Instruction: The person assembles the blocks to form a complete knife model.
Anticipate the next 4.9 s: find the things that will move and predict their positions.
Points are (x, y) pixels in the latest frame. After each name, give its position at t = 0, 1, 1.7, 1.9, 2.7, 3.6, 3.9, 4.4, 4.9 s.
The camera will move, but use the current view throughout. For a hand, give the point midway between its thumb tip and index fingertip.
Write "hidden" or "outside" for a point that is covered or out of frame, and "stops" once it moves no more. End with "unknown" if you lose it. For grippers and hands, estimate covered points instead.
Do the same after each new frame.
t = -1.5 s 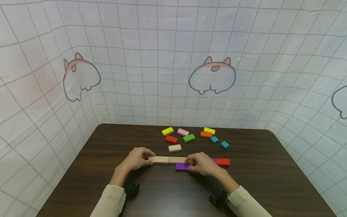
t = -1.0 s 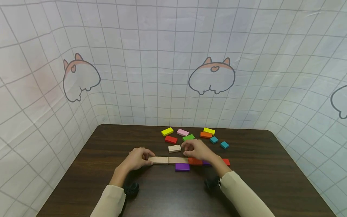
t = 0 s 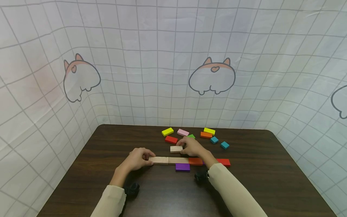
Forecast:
short natural wood block: (176, 149) (199, 157) (205, 170) (205, 170) (200, 168) (197, 168) stops
right hand: (178, 148) (200, 156) (206, 167) (206, 168) (202, 166) (199, 165) (201, 154) (206, 138) (206, 135)

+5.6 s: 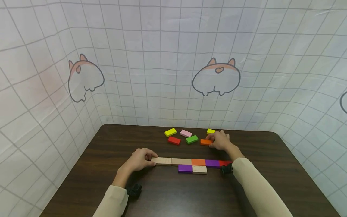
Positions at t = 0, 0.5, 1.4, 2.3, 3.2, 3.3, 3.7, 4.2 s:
orange block: (207, 142) (208, 146) (222, 168) (217, 171) stops
right hand: (206, 142) (206, 145) (220, 165) (217, 168) (215, 168) (216, 167) (224, 149) (226, 145)

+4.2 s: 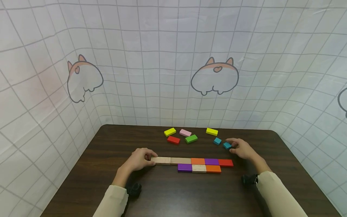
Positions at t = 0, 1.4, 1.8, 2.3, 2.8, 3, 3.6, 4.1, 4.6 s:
small teal block: (227, 146) (235, 159) (233, 167) (228, 171) (226, 171) stops
right hand: (225, 144) (233, 157) (230, 164) (225, 168) (224, 169) (224, 169) (223, 168) (223, 166) (208, 147)

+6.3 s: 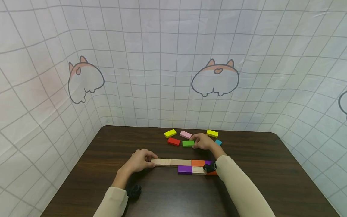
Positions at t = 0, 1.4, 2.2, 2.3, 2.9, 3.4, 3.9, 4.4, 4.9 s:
green block: (188, 143) (197, 168) (194, 176) (193, 177) (192, 178) (189, 177) (186, 177) stops
right hand: (190, 142) (199, 167) (196, 174) (196, 175) (195, 176) (192, 175) (190, 175) (189, 174) (204, 145)

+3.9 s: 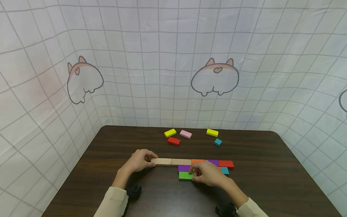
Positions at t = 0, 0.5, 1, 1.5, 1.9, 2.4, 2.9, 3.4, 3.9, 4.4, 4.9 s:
yellow block: (213, 133) (213, 133) (213, 133) (213, 133) (213, 133) (212, 132) (214, 133) (217, 135) (213, 154) (209, 172) (205, 177)
right hand: (190, 174) (189, 174) (204, 145) (217, 132) (216, 132) (213, 131) (214, 131) (216, 134) (213, 153) (208, 170) (205, 175)

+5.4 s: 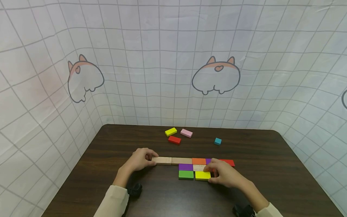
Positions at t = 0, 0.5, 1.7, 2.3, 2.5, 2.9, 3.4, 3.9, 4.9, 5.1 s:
red block: (175, 140) (175, 140) (175, 140) (175, 140) (175, 140) (175, 140) (174, 140) (178, 142) (204, 154) (209, 157)
right hand: (204, 173) (205, 174) (202, 166) (185, 142) (181, 140) (177, 139) (175, 139) (179, 141) (205, 153) (209, 156)

